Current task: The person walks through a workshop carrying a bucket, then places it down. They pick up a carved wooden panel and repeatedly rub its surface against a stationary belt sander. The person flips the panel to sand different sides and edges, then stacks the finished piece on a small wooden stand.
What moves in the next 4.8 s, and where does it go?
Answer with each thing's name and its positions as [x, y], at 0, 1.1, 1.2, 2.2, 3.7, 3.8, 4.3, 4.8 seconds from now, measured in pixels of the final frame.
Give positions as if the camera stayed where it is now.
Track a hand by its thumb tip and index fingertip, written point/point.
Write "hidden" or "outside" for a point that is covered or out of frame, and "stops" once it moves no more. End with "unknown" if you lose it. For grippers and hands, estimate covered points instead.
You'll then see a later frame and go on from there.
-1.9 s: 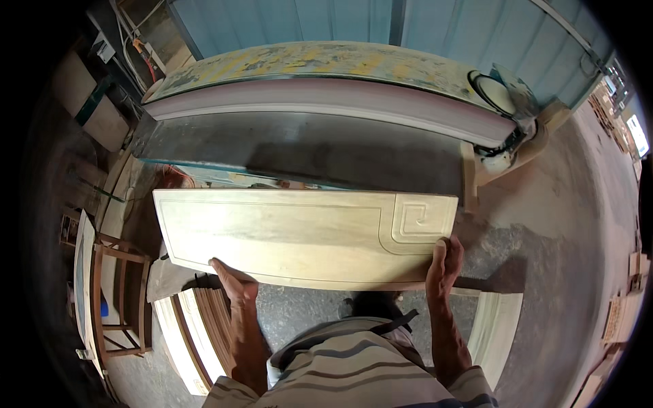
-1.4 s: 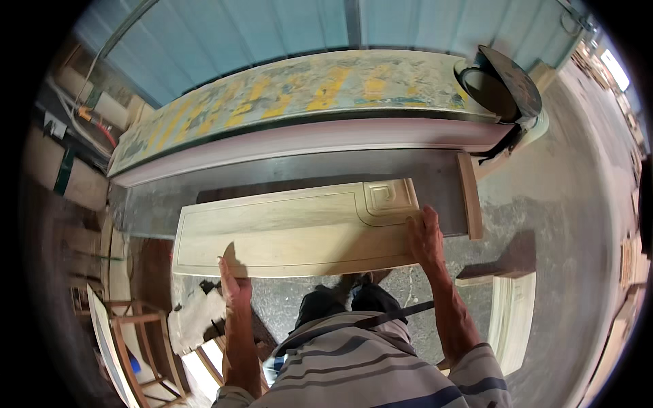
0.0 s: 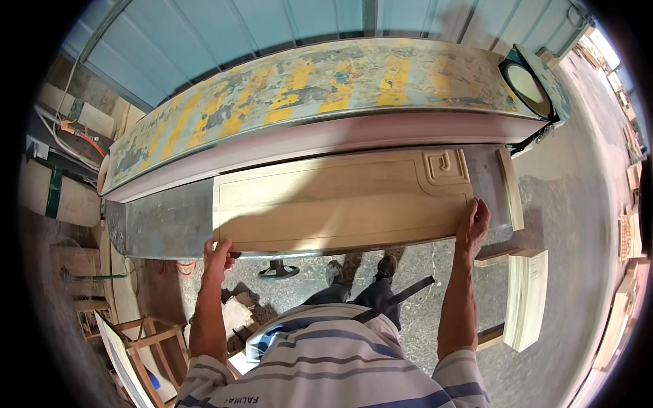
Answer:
carved wooden panel: [345, 202] [301, 190] [302, 185] [344, 184] [370, 196] [360, 197] [333, 197] [309, 245]
left hand: [229, 239]/[217, 238] [188, 234]/[194, 239] [188, 234]/[194, 241] [223, 229]/[220, 230] [252, 241]/[237, 237] [254, 239]/[240, 236] [219, 241]/[209, 237] [190, 279]/[192, 281]
right hand: [475, 202]/[478, 201] [398, 200]/[413, 198] [399, 199]/[414, 197] [441, 188]/[448, 191] [503, 192]/[496, 193] [504, 191]/[498, 192] [469, 193]/[466, 193] [431, 225]/[438, 218]

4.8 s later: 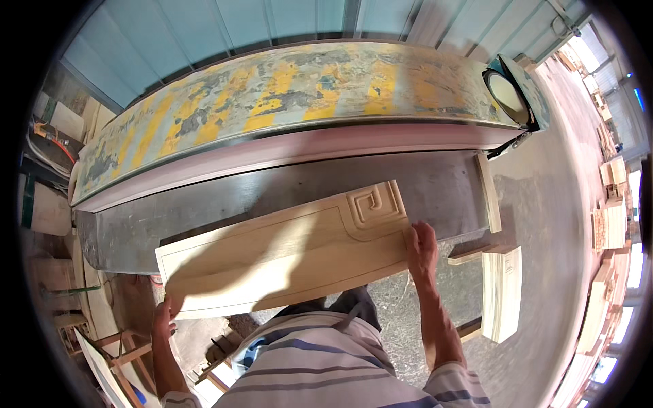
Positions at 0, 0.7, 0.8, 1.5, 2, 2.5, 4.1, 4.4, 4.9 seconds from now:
carved wooden panel: [288, 255] [320, 213] [329, 211] [288, 224] [288, 209] [315, 220] [277, 207] [294, 199] [351, 191]
left hand: [166, 295]/[169, 296] [146, 234]/[151, 226] [151, 227]/[159, 218] [155, 238]/[166, 226] [179, 238]/[175, 225] [189, 242]/[185, 241] [162, 246]/[166, 248] [163, 243]/[167, 248] [203, 236]/[202, 237]
right hand: [411, 230]/[417, 223] [468, 204]/[467, 190] [472, 203]/[471, 191] [505, 190]/[494, 177] [464, 198]/[464, 187] [441, 204]/[439, 211] [393, 201]/[401, 200] [400, 197]/[405, 198] [458, 190]/[457, 192]

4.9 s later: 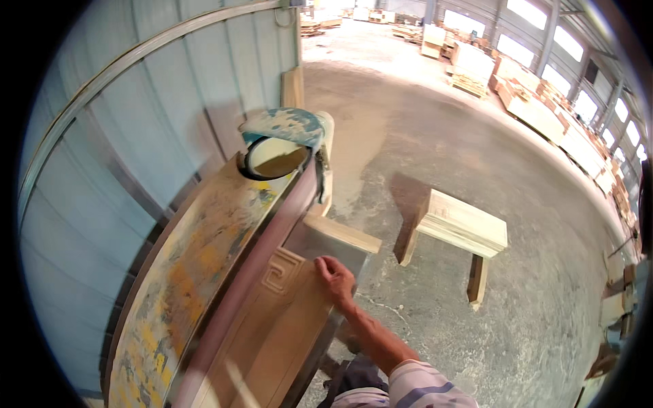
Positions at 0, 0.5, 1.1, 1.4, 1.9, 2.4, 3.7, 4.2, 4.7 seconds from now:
carved wooden panel: [265, 342] [254, 367] [259, 372] [256, 374] [261, 365] [259, 368] outside [258, 386] [250, 378]
right hand: [319, 264]/[323, 261] [309, 293]/[312, 287] [334, 261]/[330, 264] [325, 258]/[326, 259] [323, 273]/[321, 274] [317, 278]/[317, 274] [304, 327]/[303, 313] [315, 288]/[306, 272] [326, 244]/[315, 238]

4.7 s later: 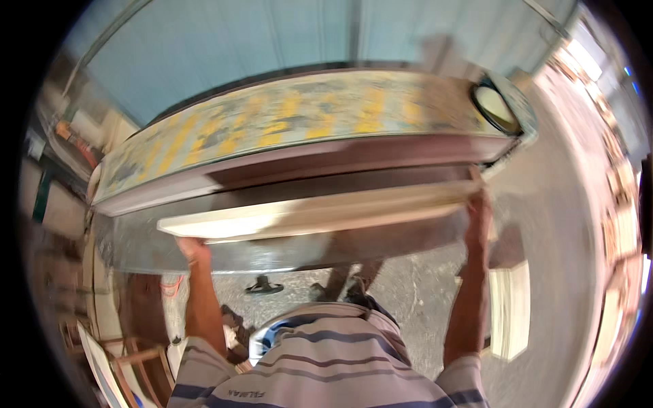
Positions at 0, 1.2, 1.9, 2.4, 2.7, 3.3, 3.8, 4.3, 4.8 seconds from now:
carved wooden panel: [321, 214] [339, 258] [339, 232] [341, 231] [331, 233] [324, 215] [322, 216] [298, 217] [337, 211]
left hand: [176, 230]/[184, 221] [200, 285]/[190, 276] [214, 274]/[209, 272] [213, 273]/[206, 272] [220, 272]/[209, 270] [223, 251]/[211, 250] [208, 254]/[201, 254] [181, 253]/[175, 253] [206, 255]/[206, 260]
right hand: [479, 195]/[472, 185] [480, 266]/[478, 257] [448, 240]/[454, 237] [453, 221]/[458, 218] [457, 228]/[459, 224] [457, 205]/[457, 204] [443, 209]/[442, 207] [402, 212]/[407, 213] [447, 205]/[446, 207]

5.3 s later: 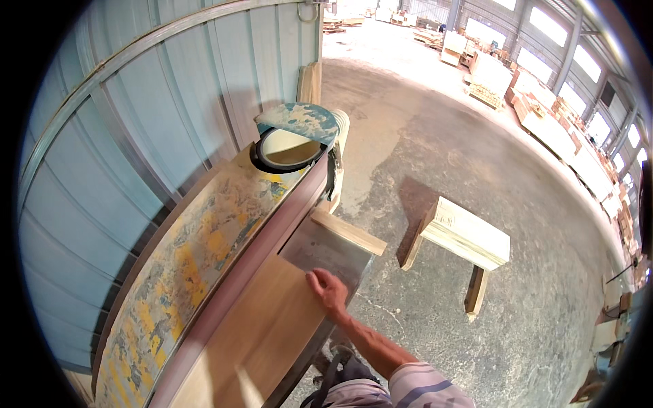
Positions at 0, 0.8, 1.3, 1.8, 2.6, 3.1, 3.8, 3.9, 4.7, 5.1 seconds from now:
carved wooden panel: [253, 342] [261, 348] [251, 359] [249, 357] [247, 362] [246, 361] [256, 386] [269, 390] [262, 363] [261, 361]
right hand: [309, 278]/[313, 274] [343, 238]/[338, 243] [322, 264]/[319, 268] [324, 266]/[321, 270] [328, 254]/[326, 259] [329, 247]/[329, 254] [314, 308]/[318, 297] [322, 308]/[326, 297] [330, 266]/[324, 255] [341, 255]/[331, 251]

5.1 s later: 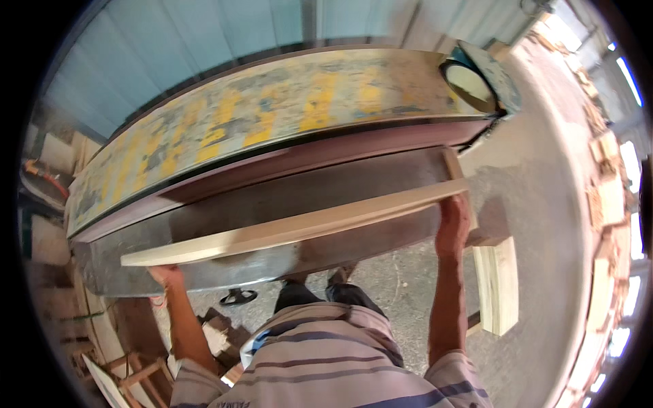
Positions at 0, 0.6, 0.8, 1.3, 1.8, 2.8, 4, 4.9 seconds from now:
carved wooden panel: [296, 228] [293, 230] [270, 238] [285, 236] [287, 239] [296, 214] [231, 226] [294, 209]
left hand: [144, 257]/[151, 253] [152, 265]/[160, 256] [150, 265]/[160, 257] [160, 274]/[171, 275] [175, 275]/[173, 278] [175, 273]/[170, 272] [150, 275]/[156, 280] [165, 269]/[169, 281]
right hand: [453, 199]/[445, 189] [433, 209]/[436, 196] [424, 210]/[425, 195] [433, 226]/[429, 221] [415, 223]/[421, 216] [417, 198]/[421, 195] [308, 219]/[317, 216] [397, 197]/[398, 196]

